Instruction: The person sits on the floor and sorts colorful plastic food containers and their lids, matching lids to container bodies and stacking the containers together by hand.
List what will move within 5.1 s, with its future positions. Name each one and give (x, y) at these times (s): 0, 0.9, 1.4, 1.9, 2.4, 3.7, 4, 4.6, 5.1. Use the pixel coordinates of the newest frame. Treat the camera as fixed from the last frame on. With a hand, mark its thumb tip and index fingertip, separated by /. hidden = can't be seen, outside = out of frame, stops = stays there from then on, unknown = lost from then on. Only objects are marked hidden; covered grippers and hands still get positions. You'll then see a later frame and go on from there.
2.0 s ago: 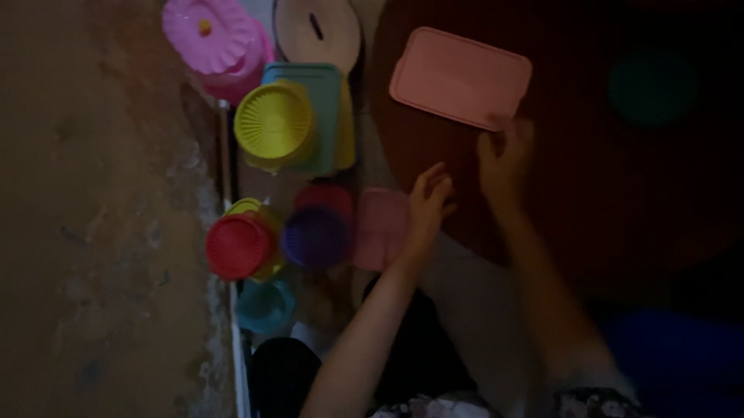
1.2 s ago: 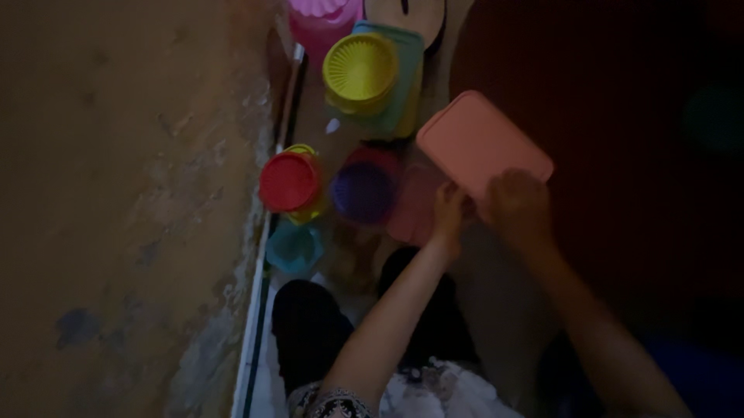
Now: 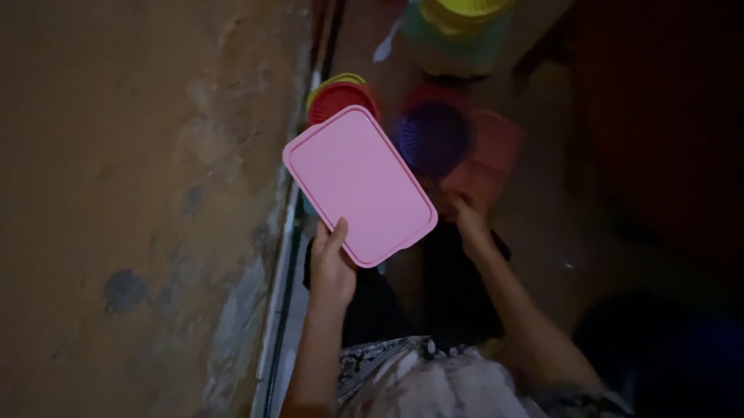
pink rectangular lid: (359, 186) (444, 204) (431, 210) (354, 263) (320, 292) (374, 317) (395, 327) (393, 310) (408, 302)
pink divided lunch box body: (482, 159) (498, 177) (503, 204) (502, 180) (419, 203) (331, 189) (315, 229) (300, 262) (343, 297)
left hand: (341, 220)/(339, 201) (425, 227)/(423, 212) (403, 239)/(403, 218) (321, 318)/(324, 278) (280, 363)/(287, 316) (413, 392)/(404, 364) (356, 333)/(244, 299) (329, 327)/(268, 284) (381, 354)/(315, 299)
right hand: (452, 194)/(448, 190) (502, 209)/(509, 206) (536, 232)/(544, 227) (563, 245)/(548, 196) (472, 324)/(555, 248) (421, 291)/(400, 262) (431, 285)/(409, 266) (444, 278)/(438, 256) (452, 271)/(444, 243)

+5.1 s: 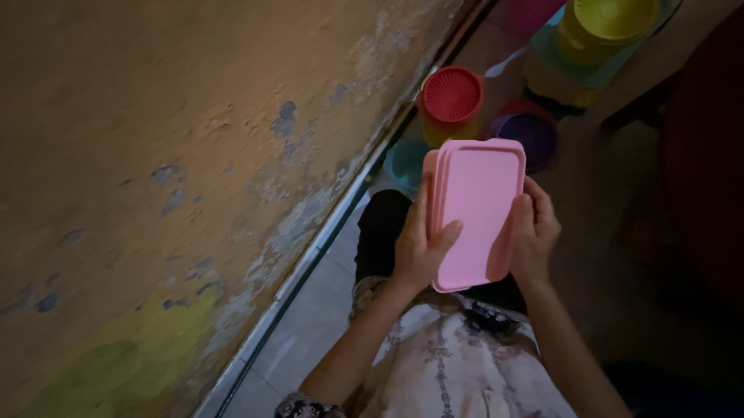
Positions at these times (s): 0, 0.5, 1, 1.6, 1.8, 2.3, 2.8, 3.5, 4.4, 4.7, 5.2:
pink rectangular lid: (478, 215) (475, 228) (480, 238) (462, 209) (462, 209) (487, 244) (483, 238) (455, 186) (520, 141) (517, 139) (536, 121)
pink divided lunch box body: (434, 192) (430, 200) (436, 211) hidden hidden hidden hidden hidden hidden hidden hidden
left hand: (460, 225)/(425, 176) (443, 229)/(421, 182) (456, 249)/(429, 195) (378, 184)/(392, 178) (375, 198)/(386, 187) (484, 238)/(469, 176) (454, 211)/(448, 193) (410, 163)/(429, 155) (495, 162)/(481, 145) (497, 158)/(479, 135) (627, 171)/(637, 164)
right hand: (524, 196)/(522, 180) (543, 182)/(540, 170) (538, 174)/(522, 177) (553, 186)/(527, 181) (554, 184)/(526, 179) (504, 193)/(492, 184) (552, 191)/(524, 176) (490, 220)/(492, 197) (563, 168)/(564, 162) (551, 173)/(561, 166) (632, 181)/(639, 175)

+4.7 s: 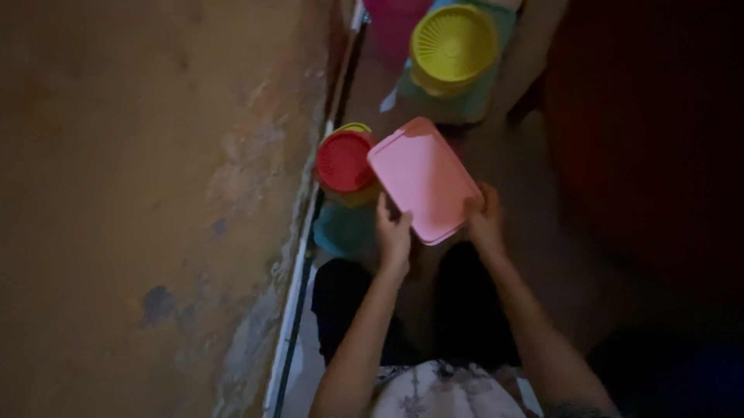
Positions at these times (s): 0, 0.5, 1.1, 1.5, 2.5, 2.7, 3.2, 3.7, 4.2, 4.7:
pink rectangular lid: (424, 180) (426, 162) stops
blue round ribbed lid: hidden hidden outside outside (602, 160) (516, 186) (341, 276) (330, 243) (341, 213) (340, 205)
left hand: (410, 210)/(386, 191) (528, 196)/(534, 186) (689, 168)/(696, 161) (688, 156)/(699, 146) (551, 174)/(543, 155) (470, 198)/(441, 174) (297, 286)/(300, 249) (278, 260)/(292, 231) (313, 230)/(316, 223) (320, 236)/(310, 232)
right hand: (470, 199)/(478, 185) (539, 198)/(543, 189) (704, 171)/(706, 164) outside (603, 206)/(606, 194) (550, 222)/(544, 208) (427, 263)/(405, 254) (391, 238)/(376, 225) (386, 212)/(380, 213) (379, 210)/(374, 206)

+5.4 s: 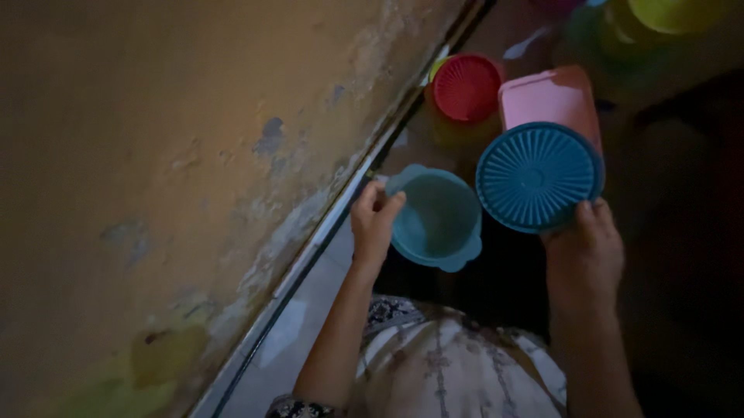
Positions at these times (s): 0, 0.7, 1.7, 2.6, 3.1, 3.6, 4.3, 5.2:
blue round ribbed lid: (538, 178) (545, 237) (506, 278) (509, 284) (517, 285) (497, 258) (511, 279) (505, 273)
teal round bowl: (432, 217) (465, 233) (491, 217) (498, 226) (496, 217) (488, 197) (506, 210) (498, 206)
left hand: (401, 196)/(397, 196) (444, 208)/(437, 203) (495, 270)/(483, 225) (504, 264)/(494, 229) (524, 291)/(512, 257) (476, 234)/(471, 207) (515, 250)/(502, 229) (505, 254)/(493, 228)
right hand: (583, 204)/(577, 184) (558, 284)/(566, 269) (526, 278)/(547, 242) (508, 274)/(537, 231) (539, 289)/(536, 253) (539, 245)/(547, 209) (528, 253)/(533, 229) (524, 250)/(533, 228)

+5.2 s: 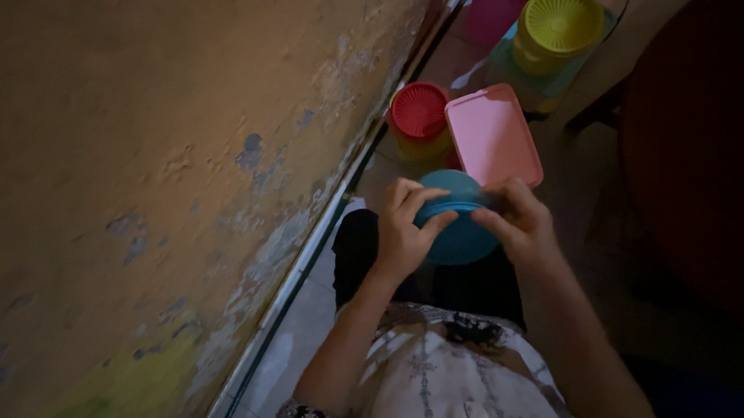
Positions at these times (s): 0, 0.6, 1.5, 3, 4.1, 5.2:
blue round ribbed lid: (459, 232) (452, 221) (449, 221) (516, 118) stops
teal round bowl: (451, 186) (444, 177) (450, 174) (508, 161) stops
left hand: (457, 215)/(444, 194) (441, 212)/(413, 179) (439, 189)/(420, 177) (441, 142)/(451, 143) (423, 199)/(421, 193) (437, 168)/(430, 162)
right hand: (473, 213)/(480, 196) (477, 211)/(479, 186) (485, 205)/(489, 179) (523, 141)/(529, 128) (539, 212)/(532, 202) (552, 190)/(544, 183)

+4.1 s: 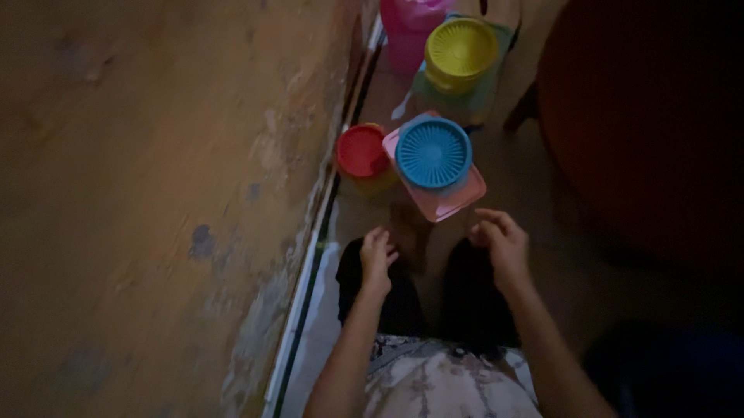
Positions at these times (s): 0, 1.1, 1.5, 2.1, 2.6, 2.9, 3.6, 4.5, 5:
pink rectangular lid: (448, 195) (448, 195) (448, 195) (448, 195) (448, 195) (448, 195) (448, 195) (442, 166) (424, 164)
blue round ribbed lid: (434, 152) (434, 152) (429, 162) (479, 171) (645, 210) (659, 211) (646, 216) (661, 229) (661, 229)
teal round bowl: (437, 188) (437, 188) (436, 194) (486, 128) (667, 220) (700, 218) (674, 227) hidden hidden
left hand: (385, 232)/(383, 227) (388, 203)/(381, 198) (380, 168)/(377, 162) (443, 160)/(441, 156) (624, 180)/(616, 173) (658, 174)/(643, 168) (595, 179)/(596, 168) (407, 188)/(397, 182) (396, 190)/(385, 181)
right hand: (486, 224)/(478, 215) (493, 201)/(484, 195) (470, 175)/(474, 164) (501, 187)/(512, 178) (695, 224)/(699, 220) (716, 225)/(717, 223) (709, 222)/(723, 211) (480, 178)/(484, 168) (471, 154)/(471, 149)

